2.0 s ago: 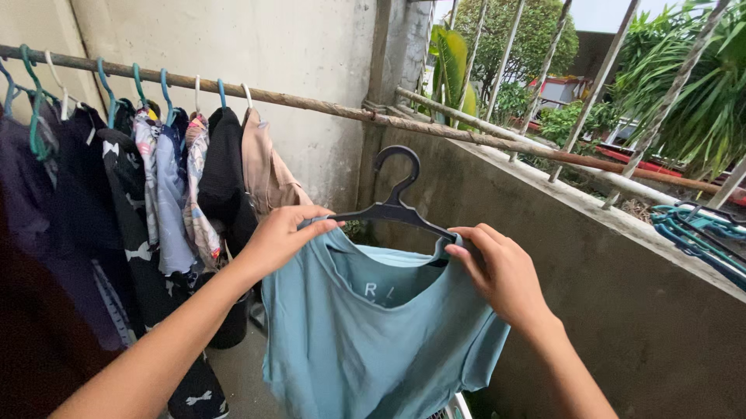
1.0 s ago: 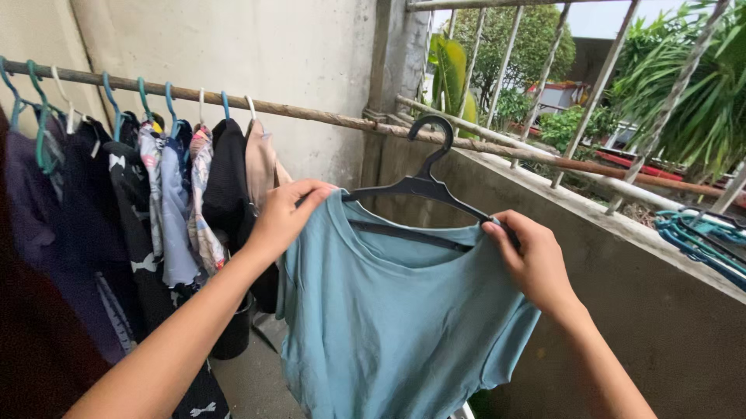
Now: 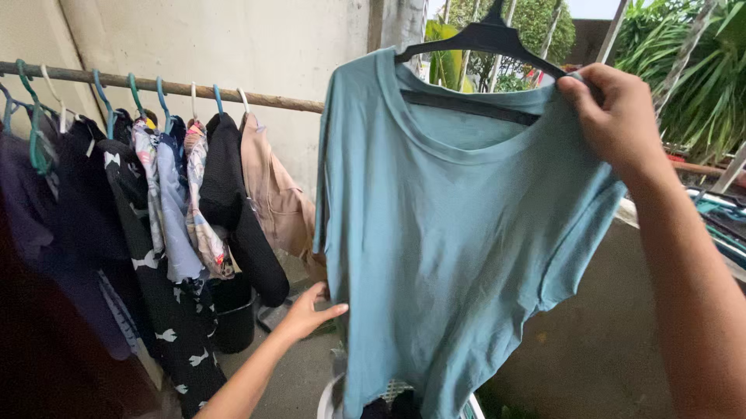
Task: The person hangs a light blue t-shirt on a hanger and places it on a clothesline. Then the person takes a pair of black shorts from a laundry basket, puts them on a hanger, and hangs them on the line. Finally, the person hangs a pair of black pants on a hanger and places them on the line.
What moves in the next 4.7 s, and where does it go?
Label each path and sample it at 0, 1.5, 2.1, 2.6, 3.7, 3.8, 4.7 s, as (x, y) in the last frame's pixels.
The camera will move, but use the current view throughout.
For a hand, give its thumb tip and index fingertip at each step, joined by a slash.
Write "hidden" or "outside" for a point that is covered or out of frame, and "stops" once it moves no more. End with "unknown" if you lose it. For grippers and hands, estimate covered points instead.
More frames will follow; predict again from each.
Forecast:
light blue t-shirt: (443, 239) (491, 280) (441, 293) (437, 283) (434, 300) (430, 293) (430, 277)
wide black plastic hanger: (490, 37) (519, 116) (472, 142) (471, 144) (461, 154) (453, 167) (446, 104)
left hand: (341, 304)/(335, 294) (369, 177)/(365, 151) (371, 118)/(382, 123) (358, 140)/(362, 145) (368, 158)/(371, 158) (365, 151)/(371, 153) (350, 128)/(342, 130)
right hand: (565, 81)/(567, 83) (599, 151)/(602, 154) (545, 173)/(552, 175) (535, 181)/(540, 181) (521, 194)/(527, 195) (521, 197)/(526, 199) (586, 168)/(578, 166)

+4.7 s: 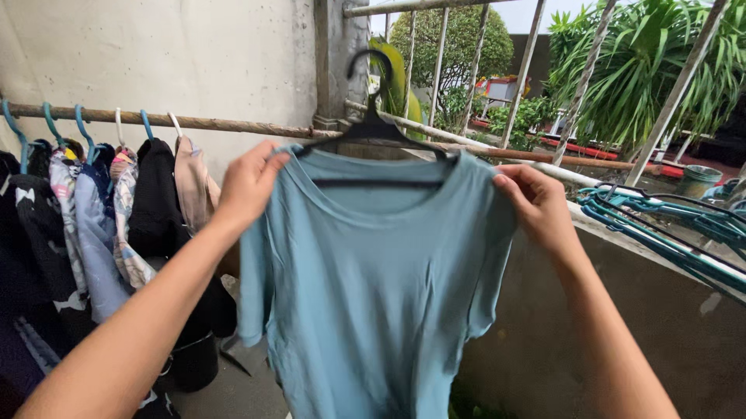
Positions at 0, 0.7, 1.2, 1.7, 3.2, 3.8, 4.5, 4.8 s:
light blue t-shirt: (373, 291) (378, 277) (394, 255) (322, 255) (292, 291) (299, 310) stops
wide black plastic hanger: (372, 128) (371, 99) (343, 87) (267, 131) (207, 154) (215, 167) stops
left hand: (285, 154)/(278, 156) (297, 138)/(292, 137) (313, 200)/(280, 165) (242, 221)/(224, 185) (255, 239)/(230, 197) (282, 299)/(267, 283) (293, 312)/(311, 311) (293, 316)/(299, 308)
right hand: (500, 179)/(494, 177) (468, 135)/(477, 138) (421, 104)/(431, 109) (334, 158)/(349, 167) (261, 215)/(281, 203) (306, 305)/(311, 304) (316, 319)/(314, 302) (328, 334)/(329, 332)

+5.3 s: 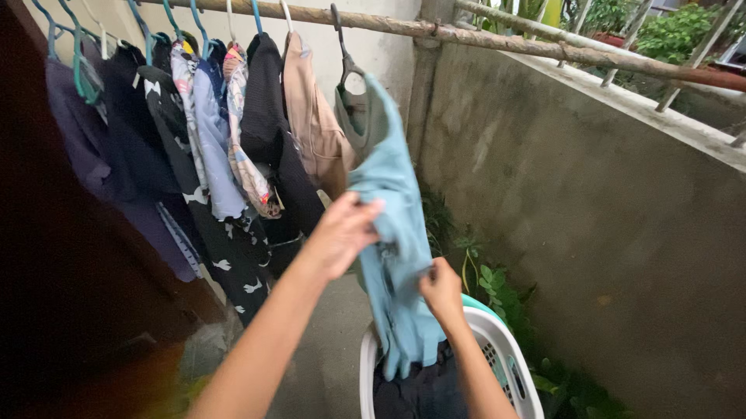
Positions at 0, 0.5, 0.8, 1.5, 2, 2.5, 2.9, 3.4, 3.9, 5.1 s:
light blue t-shirt: (394, 227) (407, 200) (402, 182) (370, 248) (368, 248) (380, 233) (366, 228) (377, 220) (415, 216) (518, 287)
wide black plastic hanger: (349, 65) (349, 65) (349, 65) (349, 65) (349, 65) (321, 48) (314, 42) (315, 26) outside (595, 82)
left hand: (378, 203)/(379, 197) (420, 191)/(423, 179) (416, 187)/(420, 175) (383, 275)/(378, 265) (395, 284)/(393, 277) (405, 258)/(402, 248) (354, 178)/(359, 174) (381, 182)/(386, 177) (378, 167)/(383, 163) (429, 249)/(413, 243)
right hand: (415, 275)/(424, 266) (397, 200)/(397, 186) (407, 180)/(398, 168) (388, 250)/(389, 252) (365, 165)/(374, 163) (353, 129)/(362, 133) (334, 118)/(353, 113) (370, 78)/(383, 90) (418, 75)/(434, 92) (596, 190)/(612, 200)

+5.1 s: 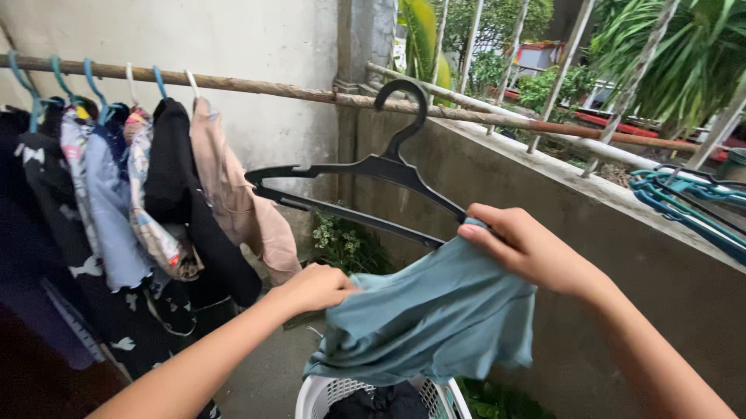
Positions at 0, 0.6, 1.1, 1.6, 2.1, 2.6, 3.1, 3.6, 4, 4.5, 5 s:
light blue t-shirt: (431, 320) (404, 310) (393, 320) (376, 312) (359, 316) (357, 306) (344, 312) (335, 302) (326, 303) (319, 292) (351, 254)
wide black plastic hanger: (387, 166) (400, 189) (396, 189) (380, 193) (376, 187) (379, 194) (365, 187) (336, 169) (332, 168) (321, 163) (357, 120)
left hand: (356, 296)/(343, 292) (279, 209)/(279, 207) (292, 215)/(310, 207) (290, 210)/(298, 202) (284, 207)/(290, 201) (273, 219)/(285, 204) (251, 193)/(273, 185) (247, 197)/(250, 193) (246, 191)/(249, 192) (240, 187)/(242, 182) (305, 174)/(274, 130)
right hand: (462, 230)/(479, 236) (467, 251)/(488, 256) (460, 243)/(475, 248) (457, 237)/(455, 245) (427, 212)/(425, 200) (418, 216)/(426, 210) (404, 211)/(414, 203) (437, 189)/(435, 167) (432, 196)/(433, 189) (411, 197)/(412, 179) (436, 148)/(445, 146)

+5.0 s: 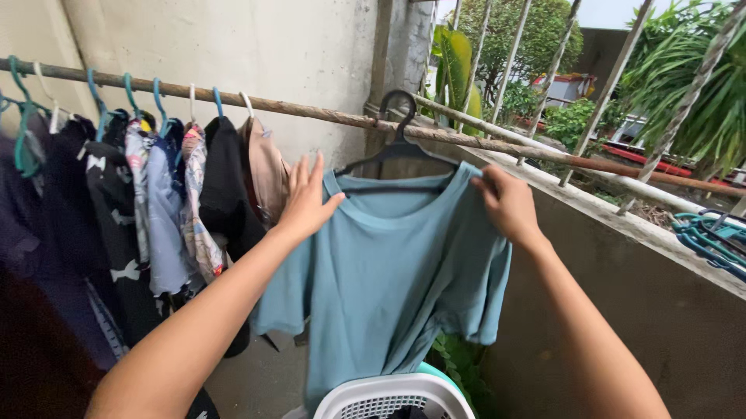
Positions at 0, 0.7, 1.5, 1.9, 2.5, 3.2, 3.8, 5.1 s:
light blue t-shirt: (387, 279) (407, 237) (406, 228) (409, 253) (429, 266) (406, 277) (417, 258) (417, 258)
wide black plastic hanger: (400, 149) (429, 96) (458, 98) (442, 152) (427, 157) (418, 168) (417, 159) (417, 159)
left hand: (342, 196)/(315, 154) (428, 292)/(418, 263) (428, 336)/(415, 324) (396, 314)/(400, 296) (398, 222)/(394, 196) (426, 233)/(423, 209) (556, 238)/(564, 220) outside
right hand: (474, 180)/(483, 178) (509, 140)/(521, 139) (544, 156)/(551, 155) (517, 204)/(524, 205) (479, 199)/(483, 206) (453, 216)/(463, 217) (565, 240)/(575, 221) outside

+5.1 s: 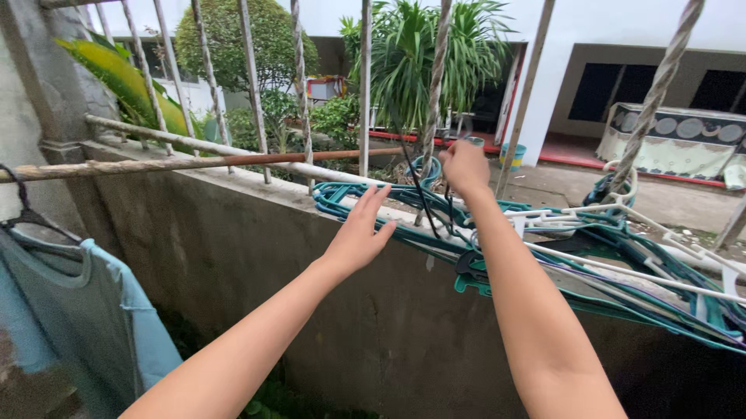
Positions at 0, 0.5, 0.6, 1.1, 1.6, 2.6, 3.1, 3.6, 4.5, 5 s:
thin black hanger: (429, 180) (310, 194) (264, 236) outside outside outside outside outside outside outside
left hand: (394, 224)/(386, 184) (299, 216)/(289, 190) (262, 236)/(275, 216) outside/(165, 393) outside outside outside outside outside outside
right hand: (442, 153)/(450, 153) (351, 199)/(353, 204) (316, 229)/(319, 236) (199, 398)/(189, 407) outside outside outside outside outside outside

